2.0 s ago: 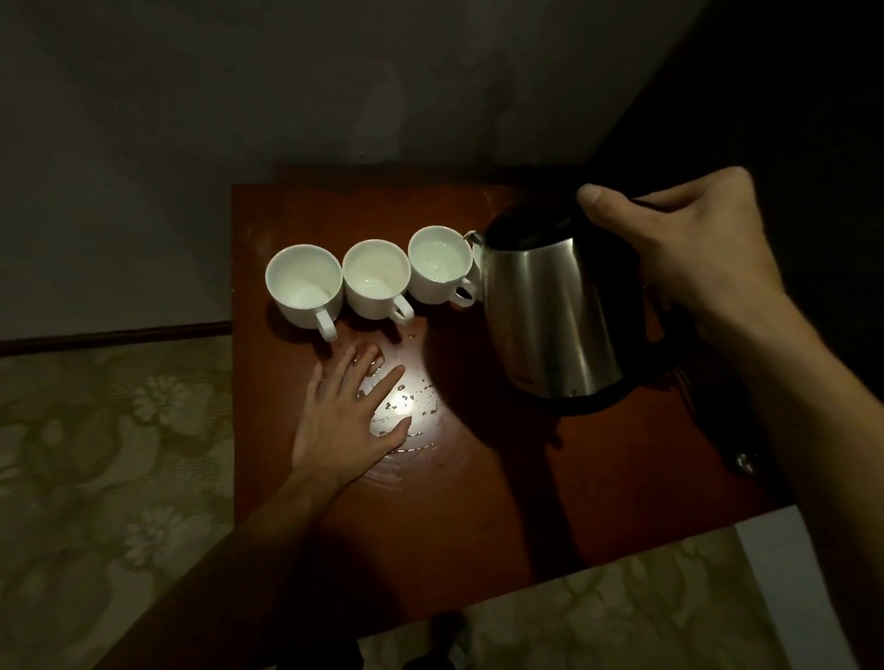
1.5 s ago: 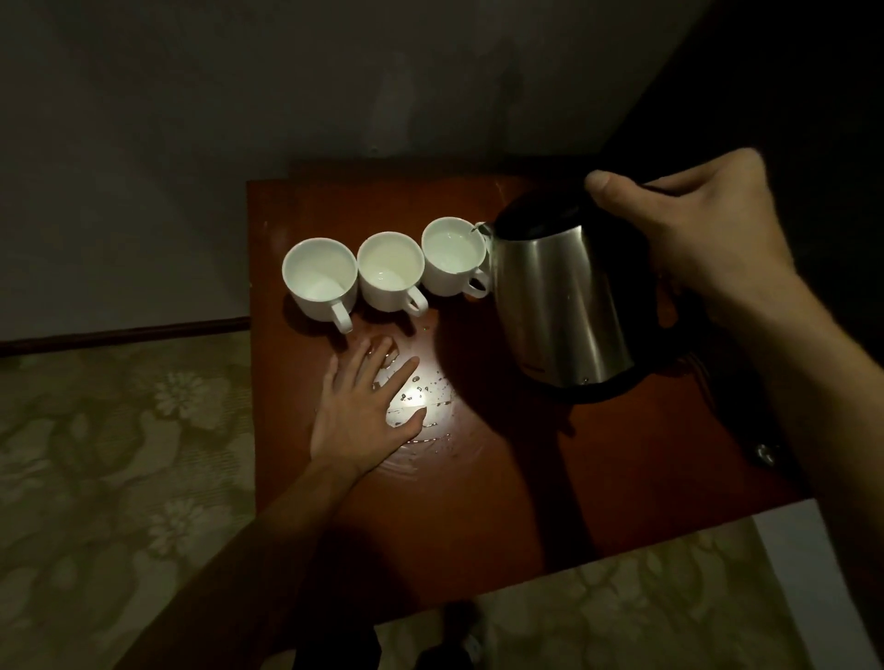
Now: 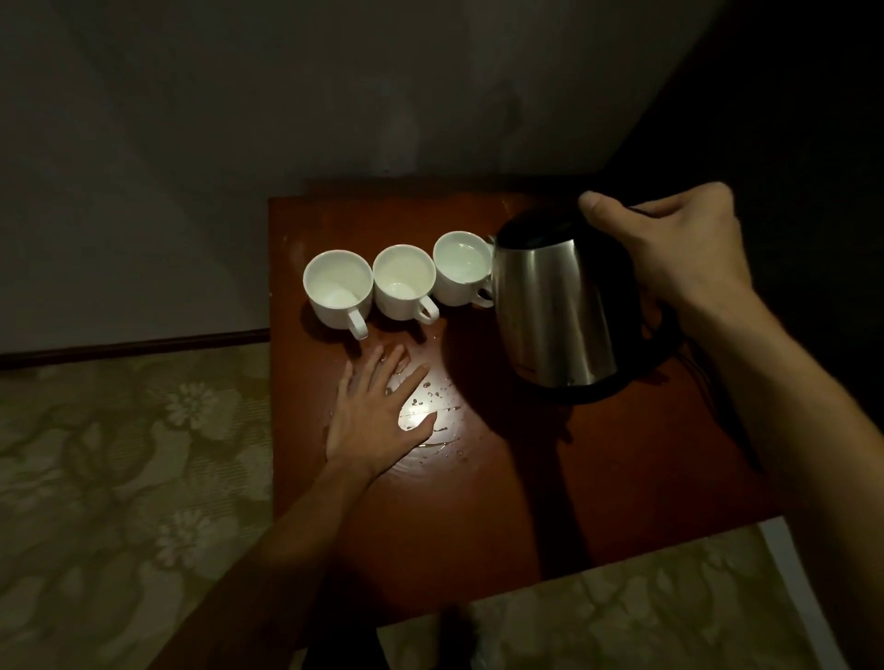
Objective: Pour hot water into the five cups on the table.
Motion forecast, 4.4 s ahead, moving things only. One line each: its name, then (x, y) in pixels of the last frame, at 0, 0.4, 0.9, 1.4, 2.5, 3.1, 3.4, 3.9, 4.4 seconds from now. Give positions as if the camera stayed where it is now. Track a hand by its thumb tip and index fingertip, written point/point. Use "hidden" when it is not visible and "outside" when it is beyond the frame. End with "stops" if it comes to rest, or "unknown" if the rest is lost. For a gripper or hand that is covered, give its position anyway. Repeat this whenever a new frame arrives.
stainless steel electric kettle: (572, 304) (567, 305) (564, 313) (542, 315) (494, 345) (499, 330) stops
left hand: (431, 411)/(421, 361) (432, 411)/(421, 362) (433, 411)/(422, 360) (434, 411)/(423, 360) (395, 432)/(386, 374) stops
right hand: (580, 192)/(601, 229) (570, 197)/(588, 227) (574, 211)/(589, 240) (576, 226)/(580, 236) (517, 251)/(530, 275) (504, 233)/(523, 248) (498, 231)/(522, 249) stops

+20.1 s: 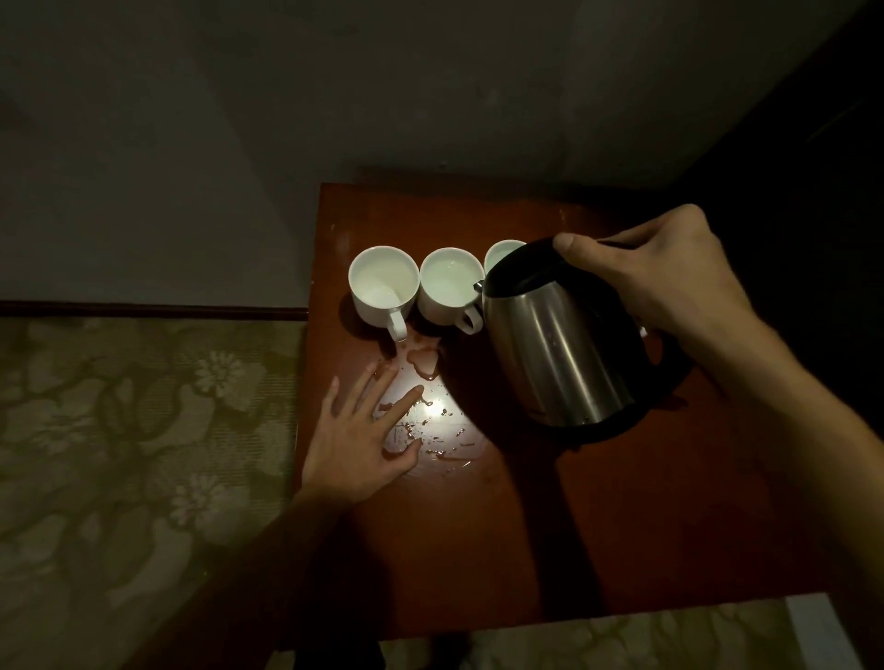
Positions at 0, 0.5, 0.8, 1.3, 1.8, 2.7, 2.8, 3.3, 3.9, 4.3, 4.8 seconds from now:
stainless steel electric kettle: (566, 338) (567, 338) (566, 337) (563, 336) (562, 337) (557, 335) (555, 336) (549, 327) (509, 341) (469, 344) (462, 324)
left hand: (418, 439)/(417, 383) (418, 439)/(416, 383) (418, 438)/(416, 384) (417, 438)/(416, 382) (418, 438)/(416, 383) (417, 439)/(417, 385) (418, 438)/(416, 383) (418, 438)/(418, 382) (397, 433)/(397, 386) (389, 420)/(389, 368) (389, 418)/(388, 365)
right hand: (554, 236)/(580, 262) (551, 234)/(580, 259) (547, 230)/(576, 257) (544, 228)/(575, 252) (546, 232)/(578, 257) (540, 230)/(567, 262) (539, 229)/(567, 263) (561, 223)/(571, 242) (535, 225)/(542, 242) (468, 232)/(487, 248) (454, 217)/(475, 236)

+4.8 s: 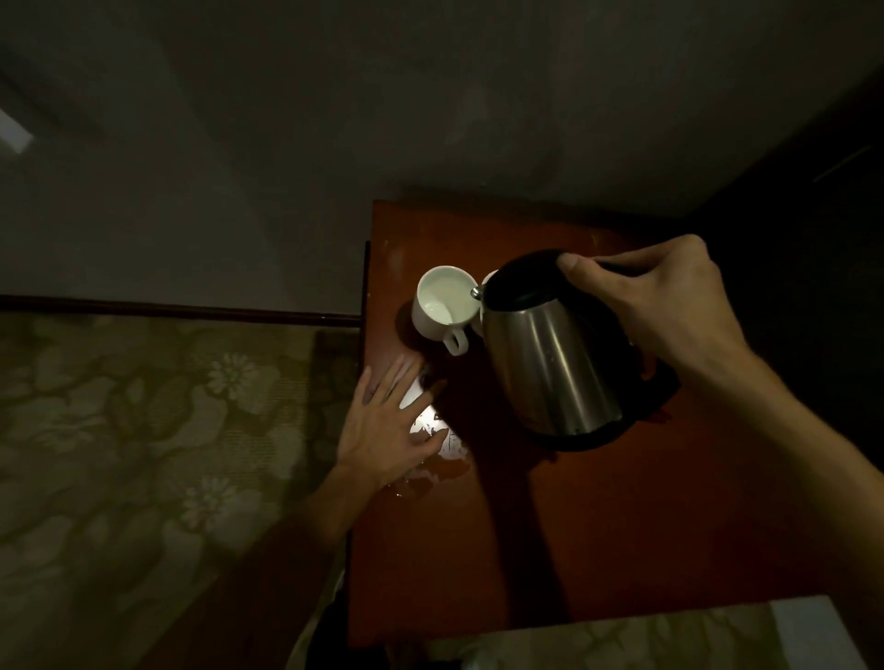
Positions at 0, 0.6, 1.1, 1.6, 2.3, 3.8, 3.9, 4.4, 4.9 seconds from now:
stainless steel electric kettle: (559, 348) (575, 356) (570, 346) (570, 350) (565, 350) stops
left hand: (443, 427)/(439, 377) (444, 430)/(436, 381) (442, 429)/(436, 379) (444, 428)/(435, 378) (427, 406)/(392, 348) (429, 424)/(398, 351) stops
right hand: (560, 255)/(574, 271) (564, 254)/(584, 272) (549, 238)/(588, 253) (540, 247)/(579, 263) (545, 246)/(576, 267) (539, 234)/(571, 260) (542, 230)/(570, 261) (533, 240)/(575, 258) (528, 239)/(576, 252)

